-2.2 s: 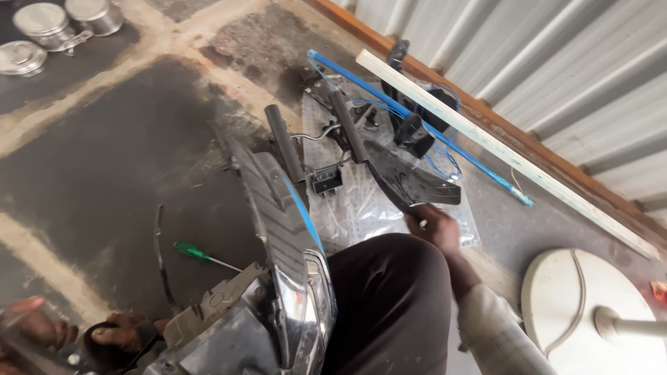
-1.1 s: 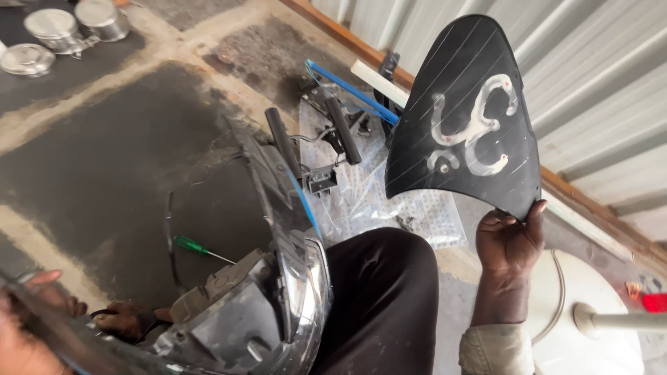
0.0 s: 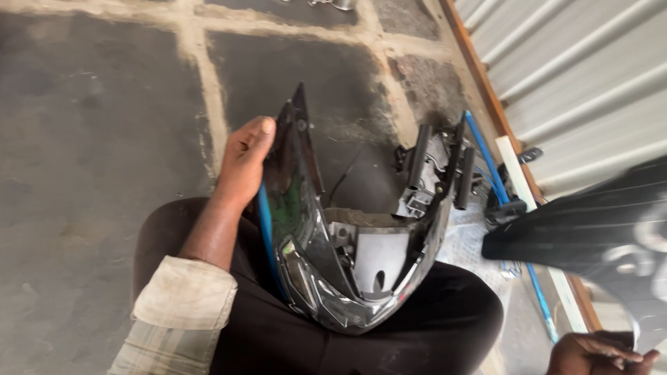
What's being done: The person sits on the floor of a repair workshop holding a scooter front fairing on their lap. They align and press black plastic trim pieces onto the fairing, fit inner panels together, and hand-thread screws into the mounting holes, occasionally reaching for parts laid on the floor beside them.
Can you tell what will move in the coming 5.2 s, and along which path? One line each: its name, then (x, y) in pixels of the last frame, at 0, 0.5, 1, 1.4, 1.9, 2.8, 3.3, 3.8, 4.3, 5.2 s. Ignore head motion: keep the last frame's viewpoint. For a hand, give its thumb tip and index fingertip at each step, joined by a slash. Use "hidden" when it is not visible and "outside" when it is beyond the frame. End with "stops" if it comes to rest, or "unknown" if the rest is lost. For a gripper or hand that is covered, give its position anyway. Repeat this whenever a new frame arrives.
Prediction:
black visor with white Om symbol: (610, 234) (461, 236) (590, 287) (379, 244) (366, 221) (377, 214) (377, 217) (378, 225) (448, 218) (414, 214)
glossy black scooter fairing with blue stripes: (349, 260) (319, 253) (349, 269) (319, 257) (309, 255) (303, 255) (308, 257) (303, 261) (306, 257) (283, 260)
left hand: (270, 122)/(271, 147) (268, 124)/(274, 145) (283, 135)/(297, 137) (277, 137)/(295, 128) (290, 156)/(290, 127) (325, 197)/(293, 119) (326, 193)/(295, 129) (334, 207)/(296, 124) (309, 169)/(301, 123) (308, 175)/(306, 132)
right hand: (643, 345)/(622, 349) (546, 288)/(539, 263) (582, 167)/(597, 114) (310, 122)/(299, 96) (270, 137)/(256, 96) (395, 177)/(406, 161) (394, 171)/(410, 161) (411, 178)/(425, 171) (497, 207)/(505, 207) (448, 193)/(461, 199)

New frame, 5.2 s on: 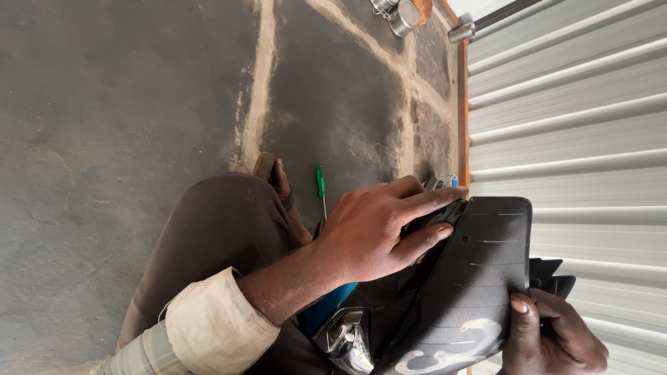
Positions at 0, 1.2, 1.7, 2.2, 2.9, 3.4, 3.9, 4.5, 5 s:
black visor with white Om symbol: (471, 292) (468, 271) (503, 256) (510, 330) outside outside (502, 361) (476, 269) (497, 280)
glossy black scooter fairing with blue stripes: (380, 302) (385, 291) (393, 285) (402, 285) (411, 283) (411, 283) (387, 285) stops
left hand: (450, 235)/(462, 193) (443, 219)/(442, 176) (429, 208)/(418, 159) (437, 229)/(425, 172) (434, 241)/(429, 185) (429, 239)/(429, 185) (433, 227)/(421, 175) stops
right hand: (521, 293)/(523, 301) (517, 280)/(518, 273) (564, 245)/(546, 274) unknown

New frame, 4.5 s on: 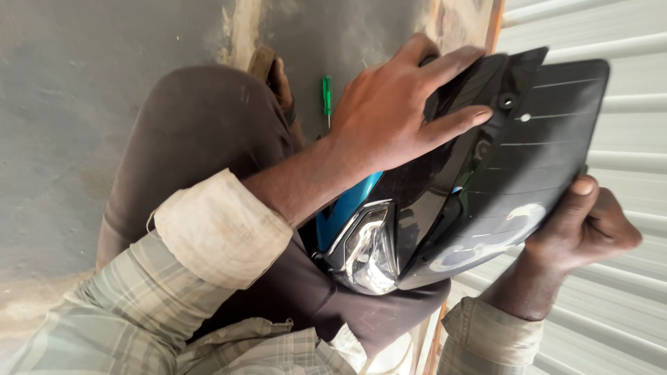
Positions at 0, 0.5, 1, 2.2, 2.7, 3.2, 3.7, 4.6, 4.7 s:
black visor with white Om symbol: (516, 187) (539, 201) (518, 189) (499, 193) (502, 192) (501, 192) (504, 200) (490, 196) (494, 194)
glossy black scooter fairing with blue stripes: (417, 198) (417, 197) (416, 196) (407, 198) (407, 196) (407, 199) (406, 204) (403, 199) (404, 198)
left hand: (483, 122)/(474, 49) (480, 126)/(470, 55) (481, 128)/(470, 55) (496, 104)/(511, 58) (509, 122)/(508, 66) (506, 110)/(506, 73) (514, 123)/(506, 83) (509, 140)/(503, 76) (510, 139)/(504, 73)
right hand: (593, 187)/(558, 219) (607, 210)/(572, 240) (592, 178)/(564, 213) (569, 176)/(555, 191) (576, 173)/(557, 192) (573, 177)/(552, 200) (575, 194)/(556, 205) (571, 186)/(543, 219) (573, 182)/(546, 218)

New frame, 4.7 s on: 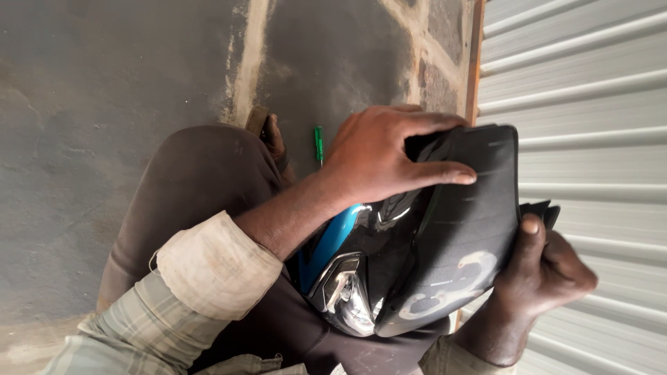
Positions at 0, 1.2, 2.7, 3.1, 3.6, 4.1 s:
black visor with white Om symbol: (464, 235) (413, 236) (503, 360) outside (560, 352) (564, 341)
glossy black scooter fairing with blue stripes: (377, 243) (446, 315) (416, 308) (413, 327) (428, 321) (444, 325)
left hand: (467, 189)/(460, 128) (438, 129)/(429, 93) (519, 320)/(543, 291) (620, 368)/(658, 351) (597, 308)/(622, 288) (599, 300)/(626, 281)
right hand: (537, 223)/(519, 256) (497, 296)/(473, 282) (459, 322)/(451, 305) (459, 322)/(453, 305) (464, 330)/(457, 304) (475, 339)/(463, 308)

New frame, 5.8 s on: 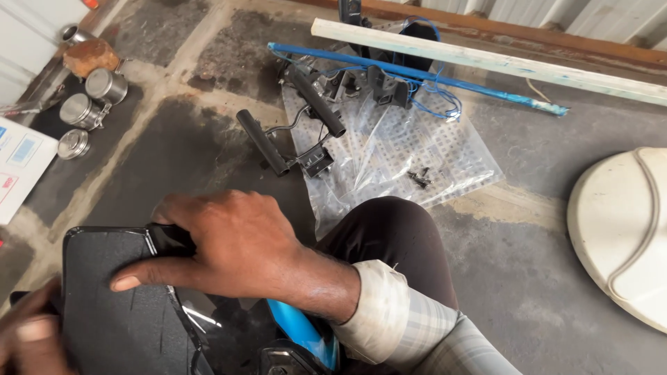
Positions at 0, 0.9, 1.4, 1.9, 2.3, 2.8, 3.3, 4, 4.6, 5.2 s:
black visor with white Om symbol: (120, 312) (114, 320) (102, 348) (149, 357) (194, 356) (224, 324) (241, 275) (192, 338) outside outside
glossy black scooter fairing with blue stripes: (250, 335) (244, 328) (246, 343) (255, 338) (284, 299) (249, 370) (234, 367) outside outside outside
right hand: (117, 303)/(176, 233) (134, 308)/(170, 239) (164, 359)/(171, 287) (188, 295)/(185, 260) (199, 228)/(198, 214) (207, 172)/(206, 168) (221, 131)/(227, 131) (129, 162)/(130, 158) outside/(40, 324) outside/(106, 316)

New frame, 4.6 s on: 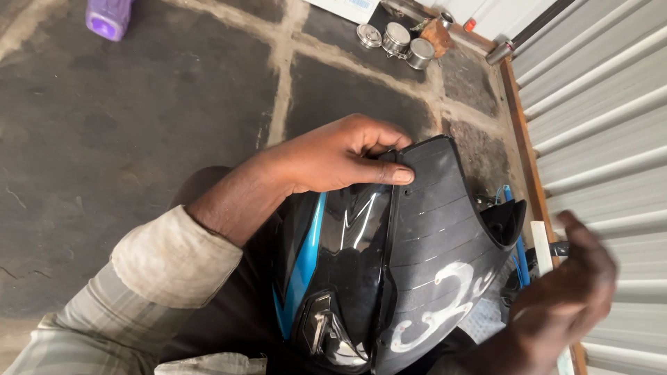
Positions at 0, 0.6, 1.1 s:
black visor with white Om symbol: (438, 260) (435, 249) (432, 240)
glossy black scooter fairing with blue stripes: (339, 271) (345, 267) (345, 259)
left hand: (407, 180)/(419, 168) (416, 176)/(429, 167) (401, 184)/(433, 156)
right hand: (565, 294)/(570, 231) (430, 261)/(483, 214) (442, 244)/(478, 211)

